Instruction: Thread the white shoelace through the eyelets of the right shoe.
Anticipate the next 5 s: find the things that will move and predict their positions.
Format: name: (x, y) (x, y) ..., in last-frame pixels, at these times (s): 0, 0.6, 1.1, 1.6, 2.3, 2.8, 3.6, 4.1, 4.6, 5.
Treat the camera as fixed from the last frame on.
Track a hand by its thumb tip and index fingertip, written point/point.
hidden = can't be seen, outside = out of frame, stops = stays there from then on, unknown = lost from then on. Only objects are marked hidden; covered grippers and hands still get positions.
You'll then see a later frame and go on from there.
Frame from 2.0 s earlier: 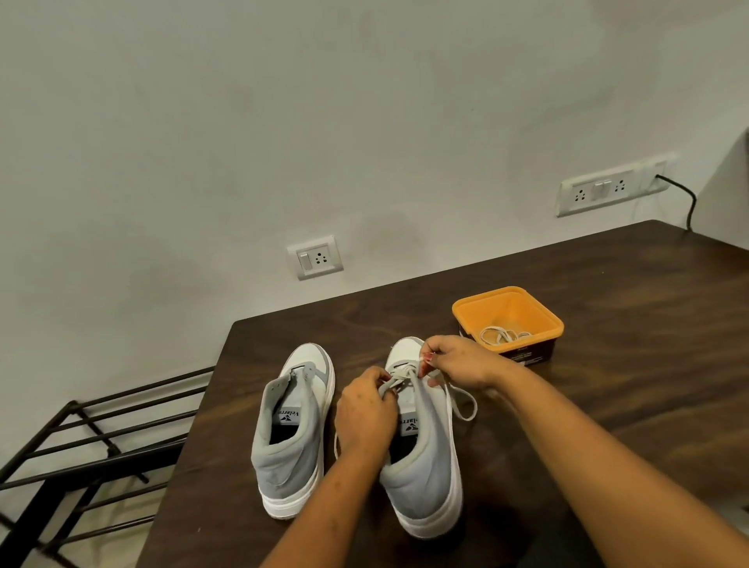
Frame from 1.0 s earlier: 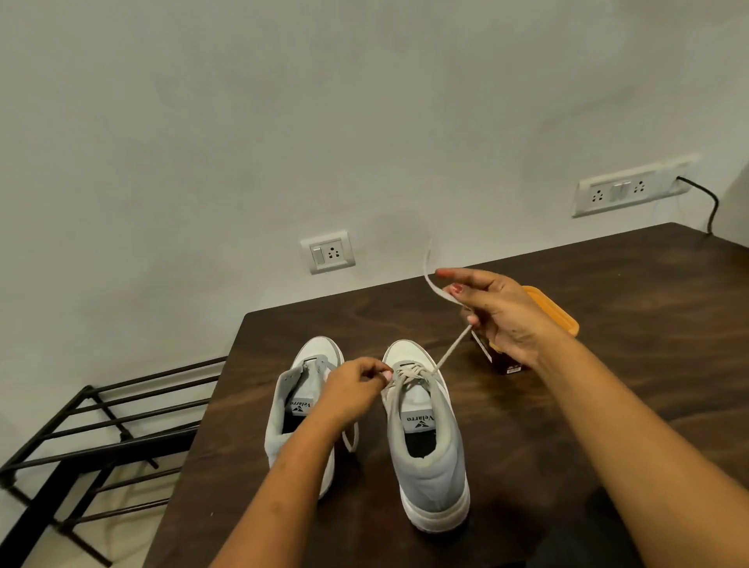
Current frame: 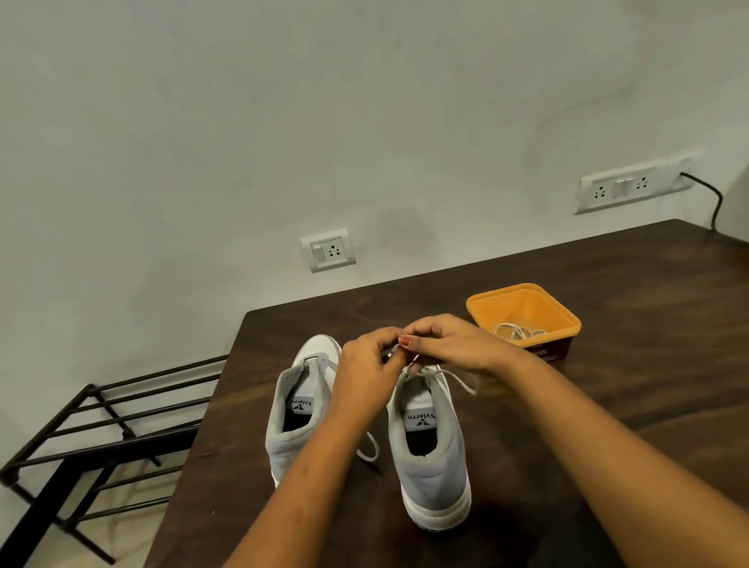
white shoelace: (421, 369) (412, 371) (393, 379) (387, 390) (383, 392) (395, 381) (405, 373) stops
left hand: (403, 342)/(416, 340) (394, 393)/(396, 397) (387, 396)/(393, 396) (389, 395)/(393, 395) (384, 390)/(394, 390) (378, 374)/(382, 376) (382, 381)/(383, 380) (363, 389)/(377, 404) (383, 398)/(391, 399) (363, 352)/(374, 353)
right hand: (399, 339)/(389, 346) (427, 356)/(407, 363) (390, 370)/(382, 367) (394, 373)/(389, 376) (396, 381)/(391, 384) (393, 382)/(387, 374) (418, 385)/(407, 365) (431, 372)/(413, 367) (421, 384)/(412, 365) (428, 375)/(423, 369)

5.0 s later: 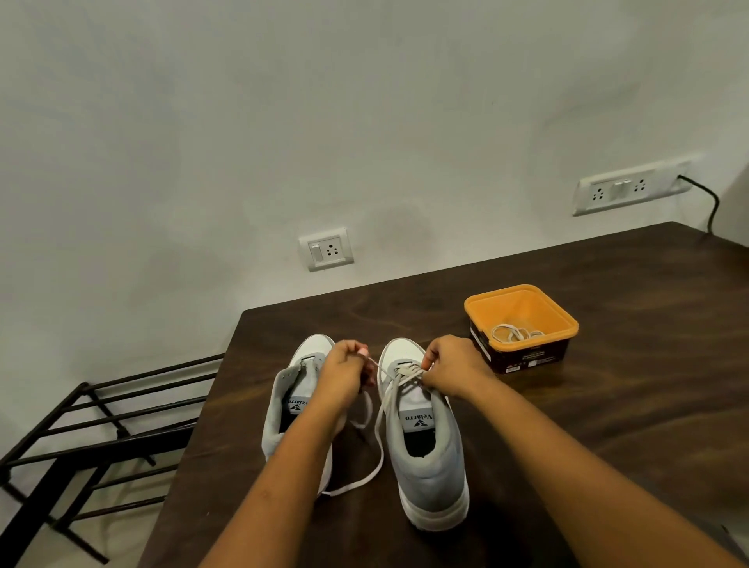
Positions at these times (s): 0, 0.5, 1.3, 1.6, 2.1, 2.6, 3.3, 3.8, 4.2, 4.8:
white shoelace: (404, 376) (391, 363) (396, 371) (401, 371) (402, 370) (412, 368) (425, 378) (429, 376) (427, 373) (424, 372)
left hand: (361, 351)/(372, 353) (366, 318)/(354, 300) (366, 349)/(359, 332) (364, 357)/(367, 349) (367, 357)/(367, 347) (401, 363)/(414, 342) (419, 360)/(424, 359) (422, 362)/(427, 363) (424, 393)/(425, 369) (409, 369)/(412, 351)
right hand: (426, 375)/(421, 369) (386, 356)/(375, 369) (400, 376)/(396, 374) (419, 356)/(408, 359) (419, 354)/(406, 358) (413, 359)/(407, 354) (435, 388)/(430, 386) (434, 391)/(431, 387) (441, 379)/(428, 384) (467, 344)/(457, 349)

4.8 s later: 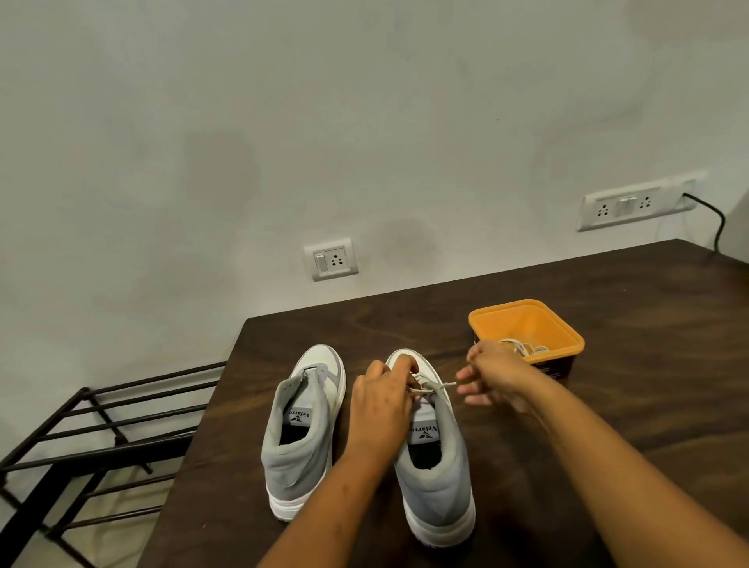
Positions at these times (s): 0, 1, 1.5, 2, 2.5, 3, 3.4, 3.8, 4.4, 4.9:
white shoelace: (427, 386) (431, 381) (418, 384) (419, 385) (416, 386) (422, 388) (419, 389) (431, 364) (402, 359) (410, 348)
left hand: (412, 383)/(416, 365) (415, 391)/(406, 378) (404, 378)/(405, 386) (371, 389)/(391, 393) (384, 402)/(391, 408) (413, 398)/(413, 397) (412, 395)/(405, 403) (437, 357)/(439, 365) (388, 316)/(415, 320) (385, 327)/(410, 336)
right hand: (472, 359)/(462, 364) (526, 283)/(514, 279) (429, 375)/(441, 388) (475, 371)/(463, 383) (456, 381)/(450, 393) (440, 391)/(436, 396) (446, 387)/(453, 395) (416, 317)/(410, 341) (401, 373)/(408, 358) (420, 316)/(404, 321)

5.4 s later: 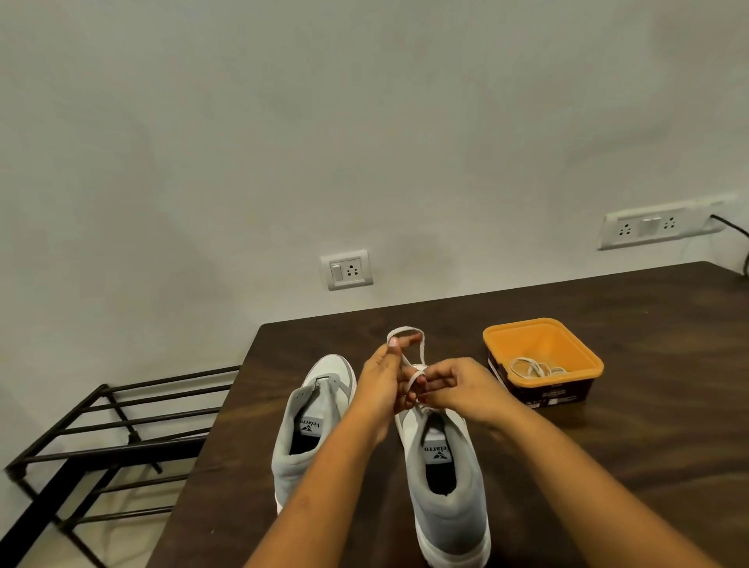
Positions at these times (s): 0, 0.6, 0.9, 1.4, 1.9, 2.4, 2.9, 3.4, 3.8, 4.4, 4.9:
white shoelace: (413, 365) (422, 379) (428, 395) (435, 406) (430, 407) (429, 403) (428, 393) (423, 386) (430, 394) (433, 392) (428, 390)
left hand: (397, 337)/(424, 339) (380, 343)/(399, 336) (359, 381)/(375, 388) (416, 407)/(432, 405) (407, 408)/(420, 405) (406, 398)/(417, 409) (414, 368)/(430, 373) (421, 387)/(418, 373) (424, 391)/(411, 362) (428, 394)/(429, 384) (424, 388)/(424, 384)
right hand: (424, 408)/(409, 392) (446, 375)/(432, 373) (517, 373)/(503, 381) (449, 408)/(441, 414) (444, 414)/(445, 413) (453, 392)/(453, 407) (438, 365)/(426, 371) (429, 382)/(423, 377) (431, 381)/(421, 383) (436, 375)/(433, 380) (438, 406)/(424, 401)

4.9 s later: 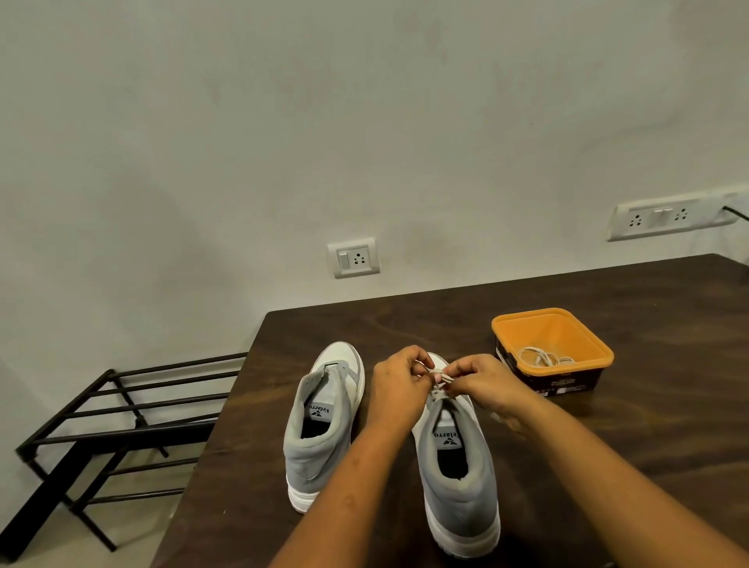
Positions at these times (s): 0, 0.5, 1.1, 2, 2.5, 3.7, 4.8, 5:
white shoelace: (439, 377) (444, 378) (439, 386) (438, 386) (438, 392) (433, 391) (438, 401) (438, 401)
left hand: (435, 375)/(436, 371) (437, 381)/(436, 374) (430, 380)/(439, 377) (410, 379)/(411, 365) (399, 378)/(403, 365) (412, 363)/(425, 352) (439, 421)/(439, 369) (440, 422)/(430, 358)
right hand: (449, 392)/(435, 388) (437, 394)/(437, 385) (439, 376)/(439, 373) (462, 369)/(461, 381) (477, 374)/(480, 383) (471, 360)/(468, 369) (448, 412)/(442, 369) (462, 389)/(447, 360)

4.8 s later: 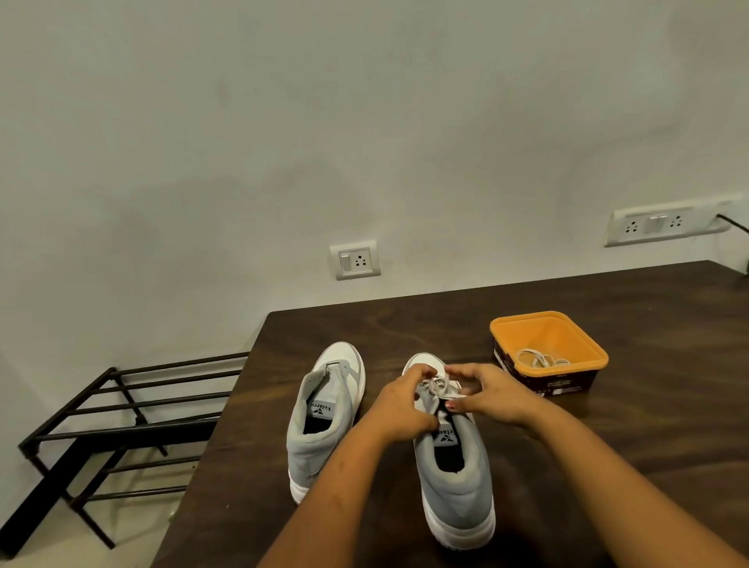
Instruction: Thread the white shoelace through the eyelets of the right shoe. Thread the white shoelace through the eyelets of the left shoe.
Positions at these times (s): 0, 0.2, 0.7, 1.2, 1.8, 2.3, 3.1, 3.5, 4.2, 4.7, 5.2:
grey and white sneaker with lace: (453, 453) (452, 453) (451, 453) (451, 453) (445, 447) (433, 414) (439, 391) stops
grey and white sneaker without lace: (323, 420) (323, 420) (323, 420) (323, 420) (323, 420) (323, 420) (326, 423) (329, 426) (383, 448) (379, 442) (364, 430)
left hand: (439, 419)/(438, 369) (439, 420)/(430, 358) (445, 418)/(425, 399) (441, 429)/(416, 423) (428, 442)/(416, 457) (410, 396)/(400, 400) (341, 362)/(333, 360) (353, 395)/(336, 368) (408, 392)/(395, 399) (404, 385)/(398, 368) (384, 382)/(383, 358)
right hand: (447, 411)/(441, 369) (461, 389)/(447, 361) (480, 361)/(482, 356) (451, 421)/(454, 401) (452, 416)/(460, 412) (447, 398)/(456, 383) (434, 356)/(437, 343) (424, 401)/(414, 380) (516, 348)/(509, 347) (523, 359)/(535, 363) (521, 357)/(533, 368)

